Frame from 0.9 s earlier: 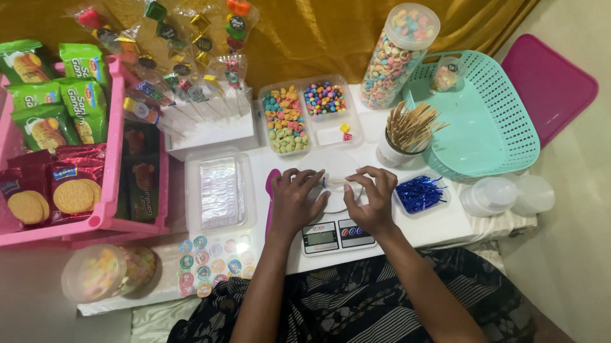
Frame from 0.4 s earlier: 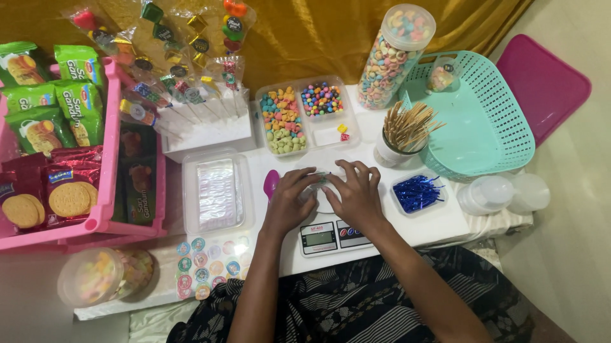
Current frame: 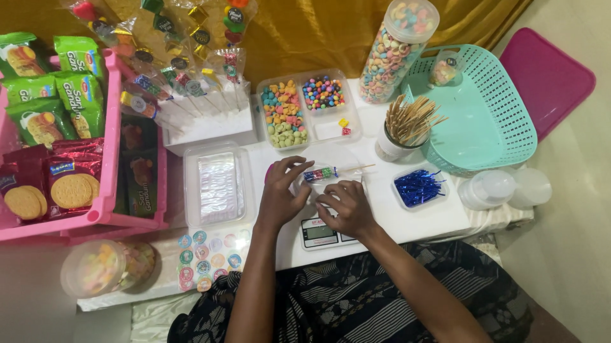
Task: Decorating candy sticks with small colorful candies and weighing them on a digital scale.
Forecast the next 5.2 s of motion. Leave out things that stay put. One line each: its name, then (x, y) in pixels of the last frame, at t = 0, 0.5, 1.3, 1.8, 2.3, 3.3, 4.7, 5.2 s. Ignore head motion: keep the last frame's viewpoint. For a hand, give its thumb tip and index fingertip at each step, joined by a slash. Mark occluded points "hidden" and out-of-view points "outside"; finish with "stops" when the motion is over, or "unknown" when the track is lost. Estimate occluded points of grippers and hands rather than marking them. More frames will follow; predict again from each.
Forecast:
round light blue sticker: (200, 237) (201, 236) (203, 234) (203, 234) (206, 235) (292, 204) (321, 179) (319, 179)
left hand: (305, 183)/(315, 164) (214, 228)/(215, 223) (202, 242)/(190, 237) (198, 240)/(190, 234) (198, 242)/(195, 237) (286, 208)/(284, 204) (310, 191)/(312, 183) (310, 192)/(314, 182)
right hand: (317, 204)/(319, 201) (320, 198)/(323, 197) (323, 196)/(324, 195) (324, 195)/(326, 195) (324, 195)/(326, 195) (329, 193)/(328, 193) (327, 175)/(330, 174) (323, 179)/(326, 177)

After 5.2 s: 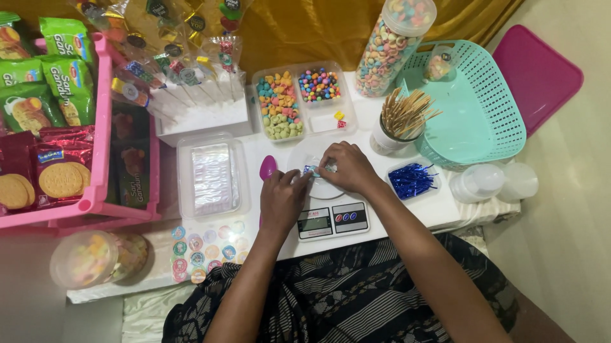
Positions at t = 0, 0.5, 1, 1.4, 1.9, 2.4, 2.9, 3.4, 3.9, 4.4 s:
left hand: (306, 183)/(310, 174) (306, 183)/(312, 177) (308, 183)/(315, 178) (313, 191)/(316, 176) (316, 187)/(317, 175) (318, 188)/(319, 175) (323, 191)/(317, 173) (326, 193)/(318, 175) stops
right hand: (319, 171)/(323, 169) (320, 171)/(324, 157) (316, 169)/(321, 162) (318, 168)/(320, 161) (324, 168)/(323, 160) stops

